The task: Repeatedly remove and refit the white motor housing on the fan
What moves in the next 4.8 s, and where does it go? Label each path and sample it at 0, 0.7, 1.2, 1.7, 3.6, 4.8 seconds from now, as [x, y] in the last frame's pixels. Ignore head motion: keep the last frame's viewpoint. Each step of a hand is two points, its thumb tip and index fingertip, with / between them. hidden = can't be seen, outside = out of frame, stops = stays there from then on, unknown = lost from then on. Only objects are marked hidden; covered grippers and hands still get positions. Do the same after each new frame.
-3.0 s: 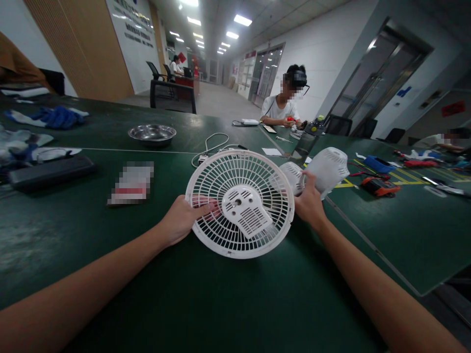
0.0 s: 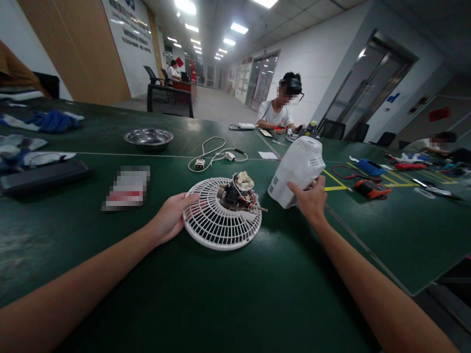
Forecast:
white fan grille with motor: [223, 210] [223, 211] [222, 211] [222, 210] [218, 214] [219, 229]
small white domed motor housing: hidden hidden hidden [266, 184] [264, 187] [236, 193]
large white plastic housing with labels: [297, 172] [318, 172] [318, 169] [313, 182] stops
left hand: [199, 197]/[203, 193] [198, 197]/[203, 193] [198, 197]/[202, 193] [198, 195]/[202, 194] [196, 198]/[196, 197] [219, 225]/[209, 177]
right hand: [289, 182]/[308, 177] [319, 175]/[342, 169] [314, 177]/[344, 164] [268, 200]/[279, 188] [275, 183]/[279, 174] [246, 219]/[255, 183]

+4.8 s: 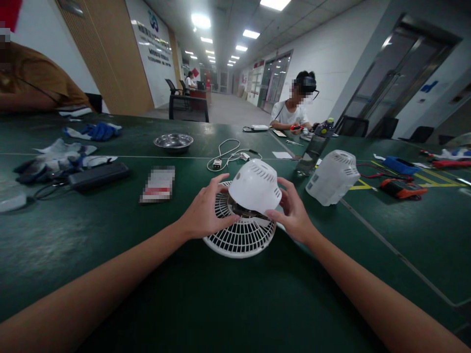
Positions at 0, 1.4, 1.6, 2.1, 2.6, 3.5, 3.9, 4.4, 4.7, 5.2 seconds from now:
white fan grille with motor: [239, 222] [235, 240] [235, 241] [235, 240] [236, 240] [243, 224] [246, 233] stops
small white domed motor housing: [255, 188] [255, 205] [255, 206] [253, 204] [254, 205] [254, 200] [248, 209] stops
left hand: [239, 218]/[229, 174] [241, 229]/[241, 201] [241, 230]/[243, 200] [244, 230]/[241, 200] [245, 229]/[242, 200] [234, 207]/[238, 183] [243, 245]/[234, 177] [243, 242]/[242, 186] [243, 248]/[243, 186] [244, 247]/[244, 188]
right hand: [265, 213]/[273, 180] [259, 228]/[261, 190] [260, 228]/[261, 190] [257, 226]/[260, 191] [259, 226]/[260, 191] [254, 223]/[269, 176] [265, 240]/[262, 189] [265, 243]/[259, 195] stops

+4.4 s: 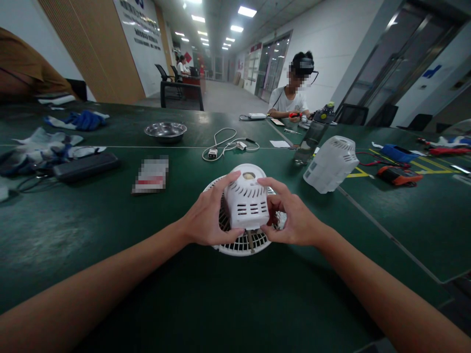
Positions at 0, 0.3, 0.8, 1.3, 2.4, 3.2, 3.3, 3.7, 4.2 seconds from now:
white fan grille with motor: [241, 219] [241, 218] [242, 218] [241, 205] [250, 186] [244, 191] [241, 190] stops
small white domed motor housing: [247, 197] [247, 197] [248, 198] [256, 180] [273, 160] [273, 179] [290, 167] [301, 176] [301, 176]
left hand: [240, 229]/[238, 171] [240, 235]/[238, 173] [241, 234]/[240, 174] [235, 217]/[242, 179] [203, 174]/[210, 162] [224, 187]/[220, 186] [224, 187]/[220, 185] stops
right hand: [262, 230]/[255, 181] [261, 230]/[256, 182] [260, 231]/[255, 182] [276, 194]/[273, 160] [279, 181]/[281, 164] [279, 180]/[285, 164] [287, 181]/[301, 159] [312, 173]/[319, 157] [319, 176]/[346, 165]

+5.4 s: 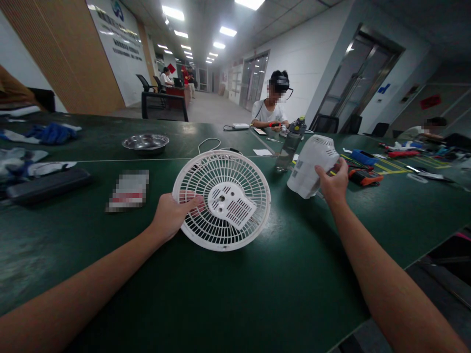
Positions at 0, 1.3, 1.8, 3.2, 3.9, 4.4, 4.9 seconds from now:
white fan grille with motor: [222, 200] [224, 200] [222, 197] [220, 213] [219, 216] [218, 218] [215, 221]
small white domed motor housing: hidden hidden [268, 178] [263, 178] [261, 178] [255, 179] [253, 180]
large white plastic housing with labels: [313, 167] [303, 170] stops
left hand: [203, 199]/[201, 195] [203, 198]/[201, 197] [200, 195]/[199, 196] [198, 190]/[202, 194] [201, 192]/[202, 194] [197, 192]/[199, 196] [196, 192]/[198, 198]

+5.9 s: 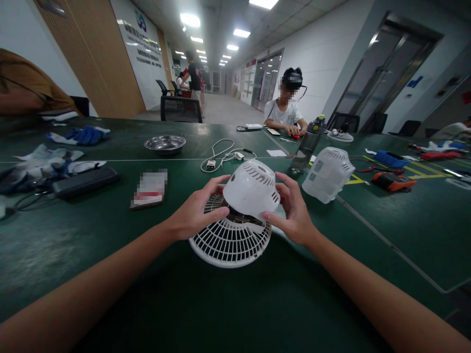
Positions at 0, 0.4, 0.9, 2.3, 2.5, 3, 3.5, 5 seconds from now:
white fan grille with motor: [230, 228] [231, 230] [228, 246] [228, 236] [231, 232] [240, 227] [240, 234] [237, 228]
small white domed motor housing: [251, 189] [246, 199] [248, 207] [246, 202] [248, 203] [245, 205] [245, 213] [248, 203]
left hand: [228, 207]/[231, 176] [235, 224]/[234, 185] [235, 233]/[234, 202] [235, 227]/[234, 196] [231, 216]/[234, 192] [237, 242]/[232, 176] [231, 250]/[236, 189] [241, 229]/[230, 174]
right hand: [262, 214]/[274, 174] [257, 224]/[261, 181] [260, 231]/[259, 182] [253, 229]/[261, 179] [253, 236]/[260, 181] [256, 239]/[260, 181] [256, 252]/[257, 190] [253, 236]/[257, 181]

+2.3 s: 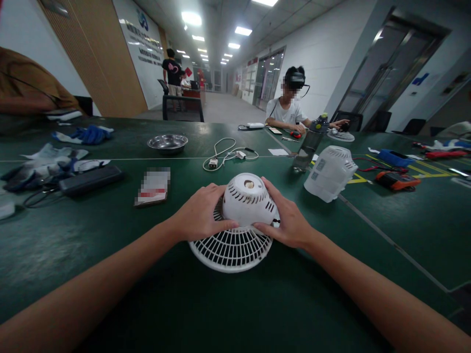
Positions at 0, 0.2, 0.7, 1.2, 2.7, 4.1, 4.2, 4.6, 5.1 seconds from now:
white fan grille with motor: [231, 233] [234, 229] [243, 225] [243, 232] [240, 226] [237, 228] [236, 229] [232, 240] [232, 242]
small white domed motor housing: [249, 200] [251, 202] [249, 203] [249, 211] [251, 202] [252, 199] [251, 200] [254, 202] [253, 205]
left hand: [238, 225]/[237, 195] [233, 214]/[237, 190] [240, 240]/[235, 174] [234, 247]/[239, 187] [244, 227]/[233, 173] [244, 226]/[239, 179] [244, 225]/[239, 182] [244, 228]/[239, 191] [242, 231]/[243, 197]
right hand: [256, 227]/[264, 177] [256, 234]/[263, 179] [259, 237]/[263, 180] [259, 250]/[260, 188] [256, 234]/[260, 180] [258, 225]/[263, 180] [259, 225]/[263, 180] [262, 228]/[263, 177] [259, 231]/[256, 182]

